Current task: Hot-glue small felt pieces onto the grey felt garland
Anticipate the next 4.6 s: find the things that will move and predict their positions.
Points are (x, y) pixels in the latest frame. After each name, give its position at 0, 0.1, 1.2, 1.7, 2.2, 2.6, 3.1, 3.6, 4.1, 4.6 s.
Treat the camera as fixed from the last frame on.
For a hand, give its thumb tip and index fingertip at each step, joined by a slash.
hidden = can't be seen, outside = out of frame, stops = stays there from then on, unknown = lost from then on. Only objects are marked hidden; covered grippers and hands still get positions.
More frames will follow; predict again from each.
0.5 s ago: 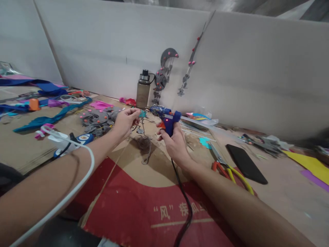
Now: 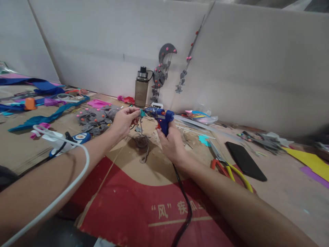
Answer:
blue hot glue gun: (163, 118) (163, 118) (162, 119) (162, 119) (162, 125) (162, 129) hidden hidden hidden hidden
small teal felt piece on grey yarn: (142, 113) (142, 113) (143, 115) (142, 114) (142, 113) (146, 114) (151, 121) (154, 123) (155, 125) (155, 126)
left hand: (142, 111)/(139, 112) (142, 112)/(140, 112) (142, 112)/(140, 114) (143, 113)/(140, 114) (142, 111)/(139, 111) (143, 115)/(143, 114) (149, 121)/(150, 121) (154, 121)/(152, 123) (154, 123)/(153, 124) (155, 124)/(155, 124)

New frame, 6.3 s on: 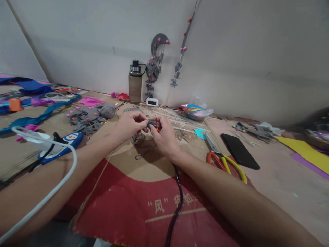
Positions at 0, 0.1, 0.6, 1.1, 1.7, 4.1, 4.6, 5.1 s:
blue hot glue gun: (158, 126) (158, 126) (158, 126) (158, 126) (158, 126) (158, 126) (159, 124) (161, 118)
small teal felt piece on grey yarn: (149, 124) (149, 125) (151, 126) (147, 123) (129, 107) (175, 54) (154, 88) (154, 89)
right hand: (151, 125)/(151, 122) (151, 124)/(150, 123) (153, 124)/(152, 126) (150, 125)/(149, 123) (139, 134)/(136, 136) unknown

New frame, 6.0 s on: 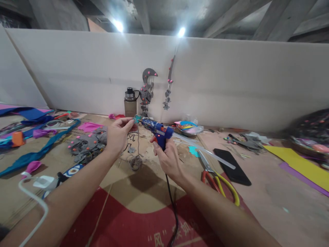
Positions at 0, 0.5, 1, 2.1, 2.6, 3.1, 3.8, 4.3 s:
blue hot glue gun: (160, 132) (159, 133) (158, 134) (159, 135) (159, 136) (160, 134) (157, 145) hidden
small teal felt piece on grey yarn: (137, 119) (139, 120) (139, 120) (140, 120) (139, 120) (135, 119) (142, 123) (148, 128)
left hand: (134, 120)/(134, 119) (137, 122)/(136, 121) (137, 121)/(136, 121) (137, 121)/(136, 122) (137, 121)/(136, 122) (133, 119)/(131, 120) (138, 124)/(138, 124) (143, 129)/(144, 131)
right hand: (155, 141)/(152, 138) (153, 142)/(151, 139) (153, 142)/(152, 142) (153, 144)/(153, 141) (153, 144)/(151, 142) (154, 143)/(151, 142) (158, 151)/(162, 154) (146, 134)/(153, 131)

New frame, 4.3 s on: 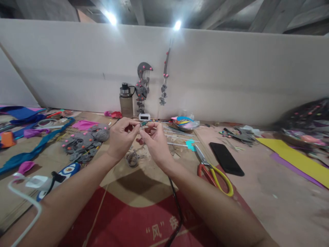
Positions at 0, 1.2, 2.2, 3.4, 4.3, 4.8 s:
blue hot glue gun: hidden (148, 142) (148, 142) (148, 142) (154, 142) (153, 129)
small teal felt piece on grey yarn: (143, 124) (147, 127) (147, 130) (136, 124) (125, 126) (127, 130)
left hand: (138, 125)/(140, 127) (144, 128)/(142, 128) (146, 129)/(145, 130) (135, 121)/(133, 123) (124, 125)/(121, 127) (126, 128)/(124, 132)
right hand: (142, 130)/(148, 126) (147, 127)/(152, 124) (148, 129)/(148, 131) (140, 147)/(137, 150) (156, 148)/(159, 149) (151, 140)/(151, 132)

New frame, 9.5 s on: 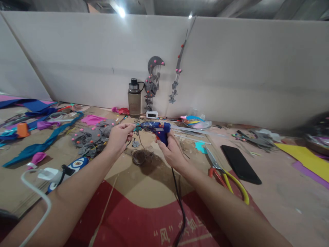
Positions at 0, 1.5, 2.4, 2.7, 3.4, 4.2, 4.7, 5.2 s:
blue hot glue gun: (160, 130) (158, 139) hidden hidden hidden hidden hidden hidden
small teal felt piece on grey yarn: (137, 128) (142, 128) (145, 131) (146, 132) (146, 133) (146, 134) (147, 134) (144, 132)
left hand: (137, 125)/(134, 129) (139, 126)/(139, 128) (145, 129)/(143, 131) (147, 130)/(144, 133) (147, 130)/(144, 132) (145, 131)/(147, 131) (149, 132)/(148, 134) (143, 129)/(142, 130)
right hand: (158, 139)/(157, 130) (150, 137)/(154, 129) (148, 129)/(150, 131) (149, 130)/(148, 129) (149, 130)/(151, 127) (150, 130)/(150, 131) (150, 131)/(149, 133) (148, 134)/(149, 133)

